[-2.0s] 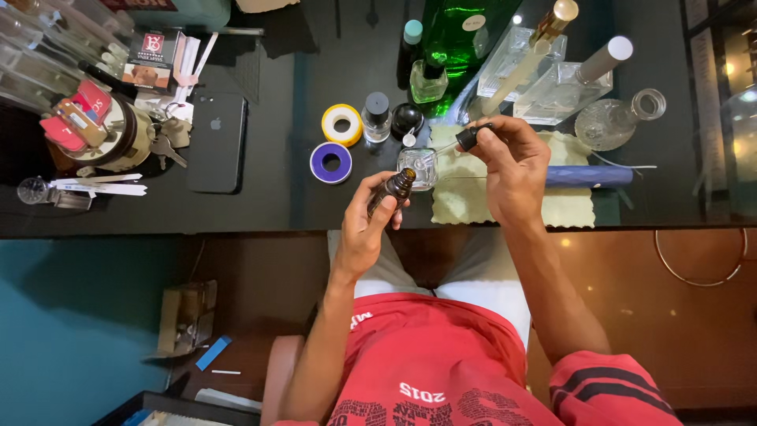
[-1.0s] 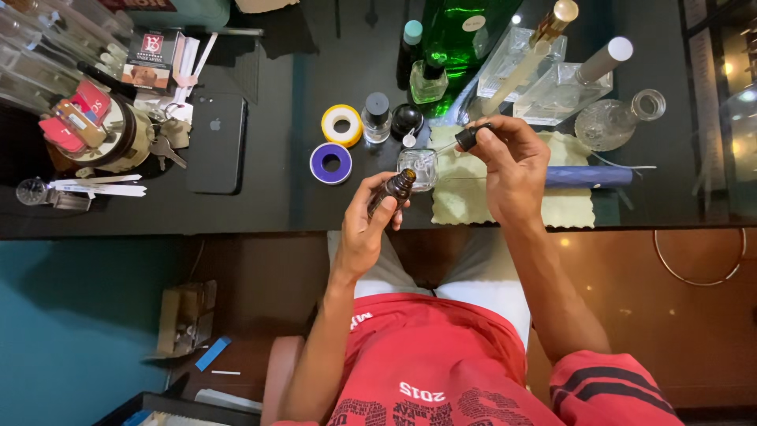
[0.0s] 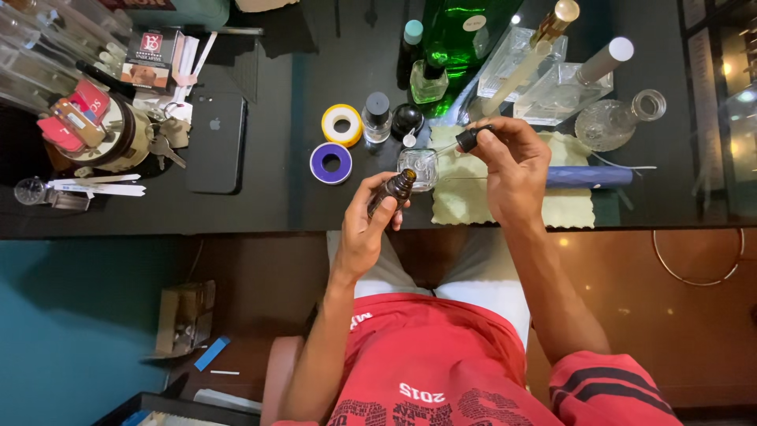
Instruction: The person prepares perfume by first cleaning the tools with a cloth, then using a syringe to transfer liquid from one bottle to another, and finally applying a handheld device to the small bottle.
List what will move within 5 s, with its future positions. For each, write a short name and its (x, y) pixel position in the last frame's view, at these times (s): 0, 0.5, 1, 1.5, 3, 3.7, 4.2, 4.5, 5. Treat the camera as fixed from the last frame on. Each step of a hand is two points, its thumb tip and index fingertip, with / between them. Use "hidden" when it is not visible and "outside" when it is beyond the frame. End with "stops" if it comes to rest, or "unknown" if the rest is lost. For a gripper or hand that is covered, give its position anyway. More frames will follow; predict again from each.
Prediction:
small amber glass bottle: (392, 193) (395, 192) (391, 202) (405, 210) (414, 212) (442, 111) (450, 104) stops
black dropper cap with pipette: (470, 138) (482, 135) (421, 187) (444, 197) (455, 201) (460, 125) (463, 82) stops
small square clear glass bottle: (418, 168) (418, 168) (418, 168) (418, 168) (418, 168) (418, 168) (416, 172) (424, 176) (456, 181)
blue handheld electric mixer: (567, 176) (567, 176) (567, 176) (567, 176) (567, 176) (567, 176) (567, 176) (584, 182) (746, 203)
left hand: (390, 199)/(398, 179) (394, 199)/(400, 178) (404, 206)/(404, 181) (430, 220)/(420, 187) (444, 226)/(431, 185) (438, 200)/(383, 158) (441, 189)/(398, 151) (444, 195)/(404, 156) (475, 203)/(437, 159)
right hand: (482, 133)/(485, 126) (499, 129)/(494, 120) (437, 193)/(425, 170) (441, 199)/(451, 187) (454, 212)/(449, 191) (475, 86)/(471, 93) (502, 141)/(508, 110) (576, 195)/(561, 157) (694, 217)/(712, 176)

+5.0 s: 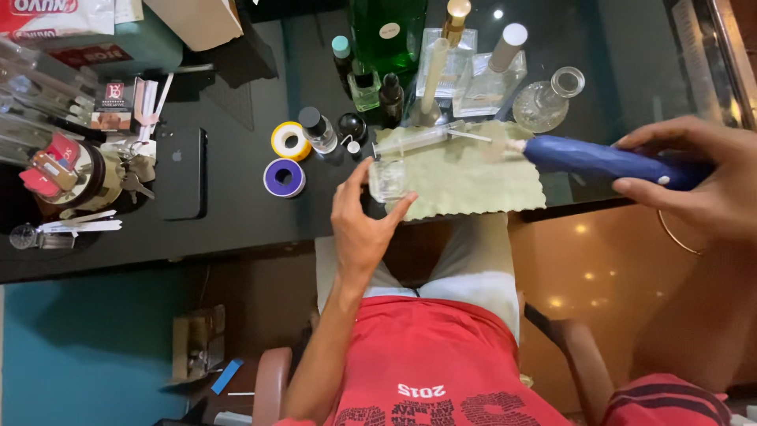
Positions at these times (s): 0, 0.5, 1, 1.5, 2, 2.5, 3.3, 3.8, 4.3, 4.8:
blue handheld electric mixer: (615, 163) (628, 91) (509, 66) (412, 65) (351, 76) (325, 63) (319, 80) (321, 85) (326, 82) (331, 87)
left hand: (412, 198)/(369, 161) (424, 200)/(377, 160) (411, 210)/(378, 173) (413, 204)/(391, 182) (411, 200)/(396, 184) (411, 196)/(402, 176) stops
right hand: (614, 184)/(623, 142) (735, 99)/(717, 65) (584, 44)/(548, 40) (469, 59)/(471, 29) (410, 106)/(413, 46) (380, 119)/(381, 66) (376, 128)/(376, 85) (387, 125)/(388, 84) stops

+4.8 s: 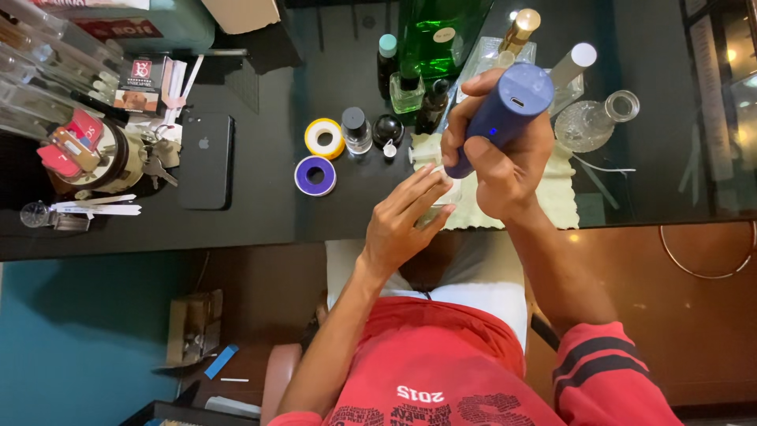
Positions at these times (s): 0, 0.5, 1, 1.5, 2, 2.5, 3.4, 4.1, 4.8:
right hand: (470, 137)/(471, 93) (472, 131)/(475, 81) (472, 132)/(475, 80) (472, 137)/(476, 85) (477, 135)/(479, 82) (472, 135)/(474, 85) (471, 135)/(474, 84) (475, 132)/(478, 83) (483, 133)/(485, 82)

